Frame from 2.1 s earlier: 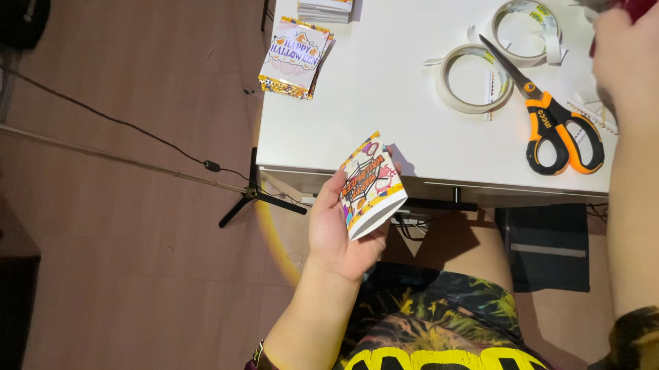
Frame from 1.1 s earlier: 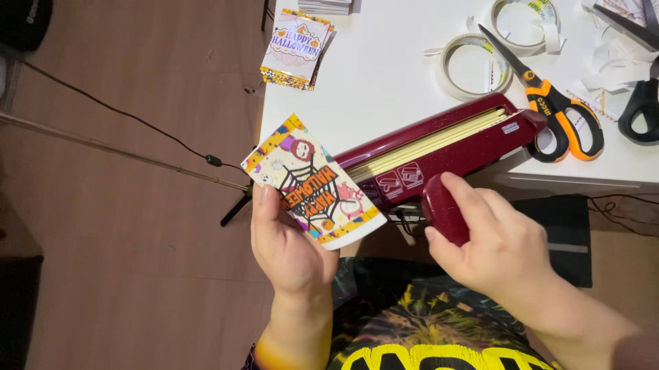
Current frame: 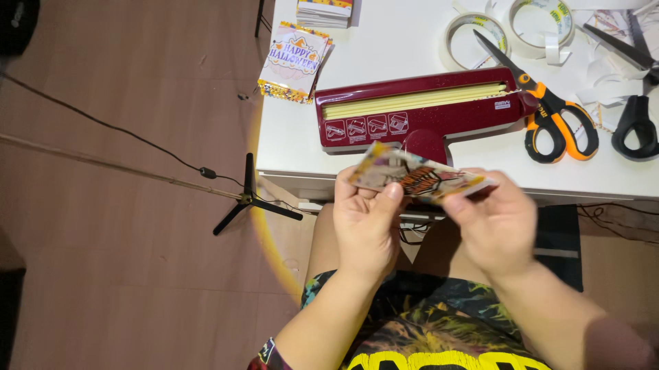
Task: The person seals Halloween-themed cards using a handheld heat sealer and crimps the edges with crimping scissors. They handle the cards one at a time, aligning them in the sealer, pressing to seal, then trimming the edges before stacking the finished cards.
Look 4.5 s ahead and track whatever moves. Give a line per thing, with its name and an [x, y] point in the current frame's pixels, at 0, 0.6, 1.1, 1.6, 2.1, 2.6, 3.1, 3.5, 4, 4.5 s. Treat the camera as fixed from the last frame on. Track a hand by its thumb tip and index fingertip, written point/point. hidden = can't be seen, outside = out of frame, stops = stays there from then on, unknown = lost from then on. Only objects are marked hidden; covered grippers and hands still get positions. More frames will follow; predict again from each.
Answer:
Halloween spiderweb card packet: [420, 178] [503, 57] outside outside [469, 61] [450, 73] [457, 85] [450, 77] [443, 77] [464, 78]
maroon handheld crimper sealer: [420, 111] [422, 101] [410, 114] [451, 105] [424, 107] [424, 114] [424, 120] [425, 120] [425, 121] [426, 116]
left hand: [398, 184]/[373, 165] [381, 95]/[372, 80] [488, 94]/[486, 98] [482, 30]/outside [354, 58]/[363, 45] [351, 67]/[367, 48] [357, 70]/[373, 51] [357, 68]/[375, 51] [357, 69]/[374, 49] [369, 60]/[382, 42]
right hand: [448, 200]/[459, 178] [534, 52]/[555, 13] outside outside [494, 56]/[505, 6] [476, 53]/[477, 28] [478, 85]/[489, 48] [474, 78]/[472, 48] [459, 80]/[465, 48] [464, 103]/[477, 25]

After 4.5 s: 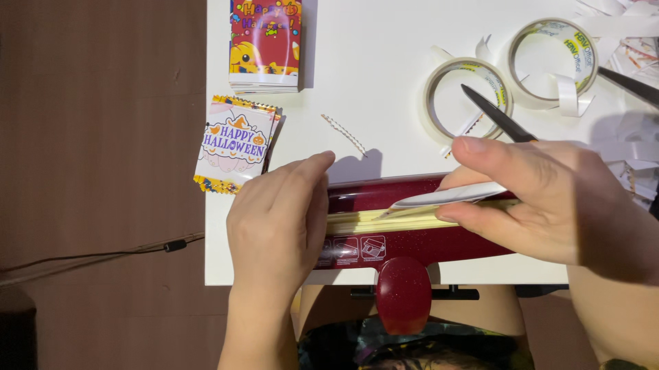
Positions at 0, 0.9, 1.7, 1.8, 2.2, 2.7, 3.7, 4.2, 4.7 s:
Halloween spiderweb card packet: [448, 199] [445, 196] [449, 224] [452, 229] [457, 227] [442, 204] stops
maroon handheld crimper sealer: [404, 228] [409, 227] [406, 250] stops
left hand: [316, 182]/[330, 159] [403, 213]/[406, 199] [396, 239]/[395, 230] [396, 241]/[400, 233] [394, 236]/[384, 235] [334, 171]/[333, 148] [321, 167]/[328, 163] [326, 166]/[329, 165] [330, 161]/[331, 163]
right hand: [451, 219]/[460, 142] [590, 244]/[607, 195] [511, 314]/[532, 276] [508, 321]/[533, 276] [526, 324]/[537, 282] [517, 329]/[533, 285] [509, 317]/[520, 294] [516, 306]/[523, 313] [522, 327]/[521, 292]

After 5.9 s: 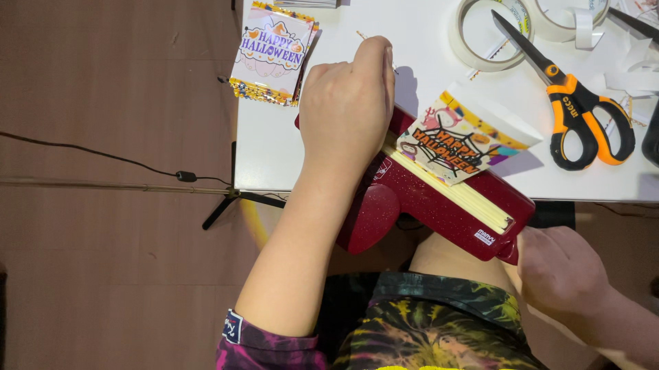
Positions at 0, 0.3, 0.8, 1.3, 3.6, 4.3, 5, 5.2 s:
Halloween spiderweb card packet: [462, 141] [462, 141] [462, 141] [462, 141] [555, 171] [525, 102] [594, 109] [550, 109]
maroon handheld crimper sealer: [422, 179] [419, 179] [417, 181] [420, 183] [444, 197] [444, 197] [444, 197] [472, 137]
left hand: [381, 57]/[378, 59] [377, 64]/[378, 66] [379, 60]/[378, 60] [377, 59]/[380, 56] [535, 156]/[525, 157] [486, 166]/[482, 146] [506, 152]/[500, 117] [421, 95]/[430, 77]
right hand: [514, 253]/[515, 241] [510, 265]/[520, 244] [503, 261]/[517, 249] [518, 253]/[519, 252] [653, 191]/outside [538, 159]/[539, 149] [572, 133]/[604, 96] [542, 129]/[561, 113]

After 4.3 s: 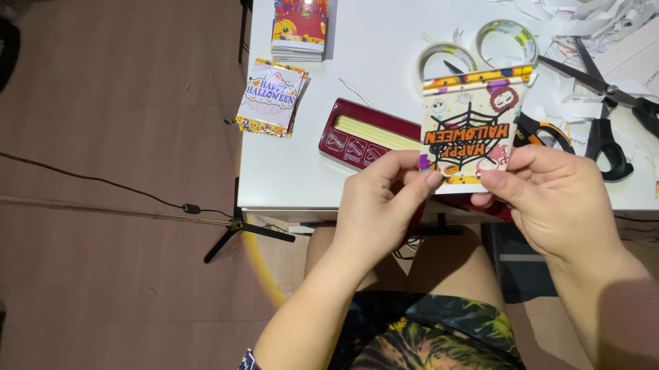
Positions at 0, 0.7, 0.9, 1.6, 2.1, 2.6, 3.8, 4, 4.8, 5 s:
Halloween spiderweb card packet: [472, 131] [523, 132] [497, 133] [470, 138] [471, 140] [464, 133] [476, 124] [475, 127] [455, 146] [455, 146]
maroon handheld crimper sealer: [412, 150] [412, 150] [421, 157] [418, 155] [422, 154] [428, 161] [425, 172] stops
left hand: [434, 178]/[432, 163] [445, 165]/[440, 140] [381, 126]/[386, 112] [384, 141]/[385, 129] [398, 142]/[399, 124] [408, 143]/[414, 133] [446, 132]/[428, 129] [447, 134]/[419, 133] [377, 93]/[371, 106] [377, 94]/[371, 105]
right hand: [483, 174]/[484, 166] [503, 152]/[521, 122] [486, 151]/[500, 138] [471, 153]/[479, 142] [464, 159]/[466, 145] [463, 152]/[466, 139] [507, 243]/[531, 203] [506, 242]/[509, 208] [502, 253]/[528, 220] [499, 251]/[534, 242]

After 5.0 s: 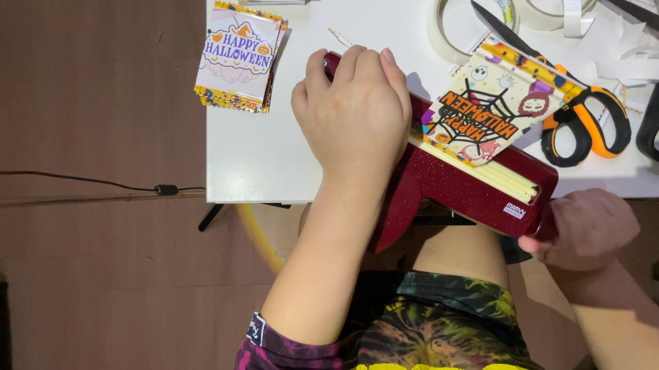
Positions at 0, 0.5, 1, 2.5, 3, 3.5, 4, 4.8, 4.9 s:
Halloween spiderweb card packet: [496, 103] [496, 103] [496, 103] [496, 103] [496, 103] [496, 103] [496, 103] outside outside
maroon handheld crimper sealer: [432, 152] [430, 157] [431, 165] [442, 170] [440, 164] [442, 159] [453, 149] [469, 121] [469, 121]
black pinking shears: [646, 21] [646, 21] [646, 21] [646, 21] [646, 21] [646, 21] [646, 21] [646, 21] outside
left hand: [381, 53]/[372, 69] [382, 57]/[373, 67] [381, 63]/[373, 69] [383, 60]/[376, 75] [385, 56]/[377, 77] [388, 42]/[379, 67] [384, 29]/[375, 58] outside [391, 25]/[366, 26]
right hand: [514, 236]/[554, 224] [546, 243]/[541, 245] [516, 254]/[548, 231] [526, 248]/[539, 213] [529, 244]/[536, 210] [533, 216]/[542, 222] [564, 197]/[558, 205] outside outside

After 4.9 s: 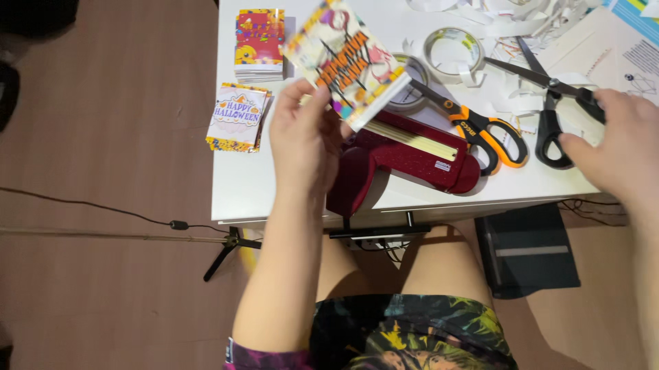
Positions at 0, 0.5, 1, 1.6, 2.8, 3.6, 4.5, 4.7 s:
Halloween spiderweb card packet: [345, 64] [339, 134] [343, 138] [376, 160] [385, 167] [393, 162] [419, 164] [427, 170]
black pinking shears: [553, 88] [557, 88] [500, 168] [406, 236] [408, 228] [413, 222] [418, 216] [433, 216]
left hand: [326, 89]/[311, 91] [356, 153]/[348, 136] [362, 158]/[348, 134] [389, 177]/[380, 165] [398, 184]/[384, 162] [408, 183]/[396, 161] [425, 189]/[407, 166] [428, 193]/[409, 169]
right hand: [566, 137]/[595, 97] [558, 134]/[606, 71] [533, 166]/[511, 144] [466, 325]/[431, 214] [445, 310]/[447, 224] [442, 294]/[467, 225] [499, 212]/[437, 220] [477, 296]/[461, 207]

